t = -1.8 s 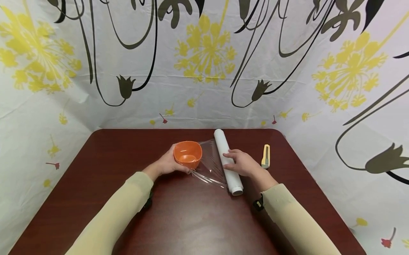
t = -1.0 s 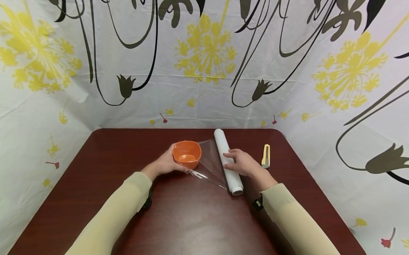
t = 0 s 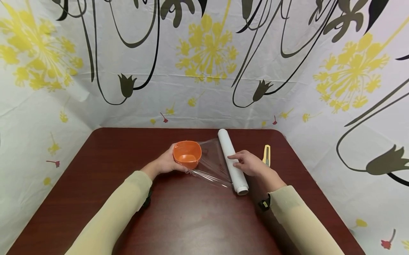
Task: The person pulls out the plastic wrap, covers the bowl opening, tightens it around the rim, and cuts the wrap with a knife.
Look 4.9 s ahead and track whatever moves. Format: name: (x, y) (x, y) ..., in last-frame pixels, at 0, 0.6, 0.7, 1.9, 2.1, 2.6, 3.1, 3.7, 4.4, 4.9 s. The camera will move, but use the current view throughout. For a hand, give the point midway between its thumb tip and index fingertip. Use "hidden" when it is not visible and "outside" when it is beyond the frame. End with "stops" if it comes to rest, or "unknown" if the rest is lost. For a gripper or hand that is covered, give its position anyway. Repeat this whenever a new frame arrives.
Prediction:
white roll of plastic wrap: (233, 161) (236, 161) (237, 161) (240, 160) stops
left hand: (189, 156) (189, 156) (189, 156) (185, 154) (185, 154) (185, 156) (185, 157) (182, 154) (176, 158) (170, 153)
right hand: (235, 160) (239, 161) (239, 161) (243, 162) (243, 162) (244, 162) (246, 161) (247, 161) (249, 160) (261, 155)

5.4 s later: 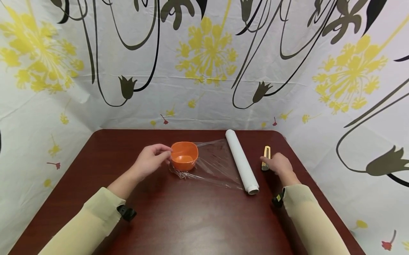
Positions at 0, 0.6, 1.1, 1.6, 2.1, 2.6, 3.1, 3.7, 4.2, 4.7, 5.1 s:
yellow utility knife: (267, 157) (268, 141) (263, 132) (259, 133) (251, 132) (247, 129) (246, 130) (239, 135) (231, 141) (229, 142) (227, 143)
left hand: (174, 152) (174, 150) (181, 147) (209, 133) (223, 128) (217, 132) (221, 143) stops
right hand: (270, 163) (267, 148) (267, 140) (264, 141) (257, 140) (252, 136) (249, 138) (244, 142) (236, 143) (233, 144) (232, 144)

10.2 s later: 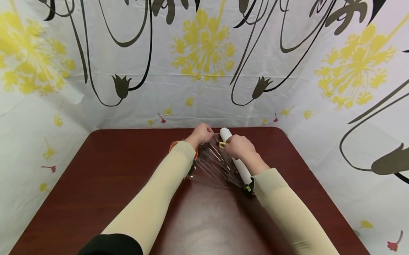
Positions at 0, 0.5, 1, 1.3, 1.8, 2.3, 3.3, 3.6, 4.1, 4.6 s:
yellow utility knife: (224, 145) (227, 146) (229, 147) (226, 147) (228, 148) (231, 153) (239, 164) (241, 167) (245, 175) (252, 183)
right hand: (231, 146) (233, 145) (235, 146) (234, 146) (235, 148) (237, 152) (246, 164) (248, 167) (253, 175) (261, 185)

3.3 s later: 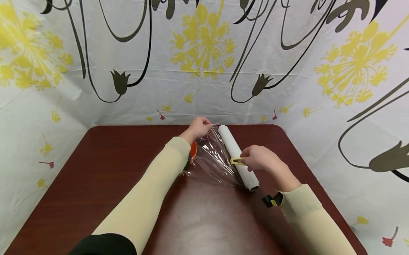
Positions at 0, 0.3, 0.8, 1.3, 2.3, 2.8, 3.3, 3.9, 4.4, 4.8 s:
yellow utility knife: (238, 161) (240, 164) (244, 172) (251, 180) (260, 192) (259, 172) (253, 161) (248, 149) (247, 146) (253, 142)
left hand: (215, 126) (215, 126) (214, 125) (214, 124) (210, 123) (208, 120) (200, 115) (189, 117) (181, 121) (174, 128)
right hand: (245, 161) (247, 165) (252, 173) (260, 182) (268, 194) (269, 178) (262, 167) (256, 158) (253, 154) (256, 150)

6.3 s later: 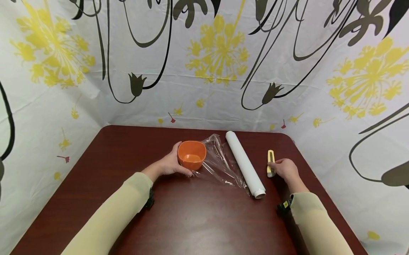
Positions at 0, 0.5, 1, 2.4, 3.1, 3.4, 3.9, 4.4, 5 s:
clear plastic wrap sheet: (217, 164) (217, 164) (217, 164) (210, 170) (207, 170) (207, 171) (207, 173) (206, 170) (200, 171)
right hand: (277, 165) (278, 154) (245, 142) (212, 153) (208, 163) (207, 163) stops

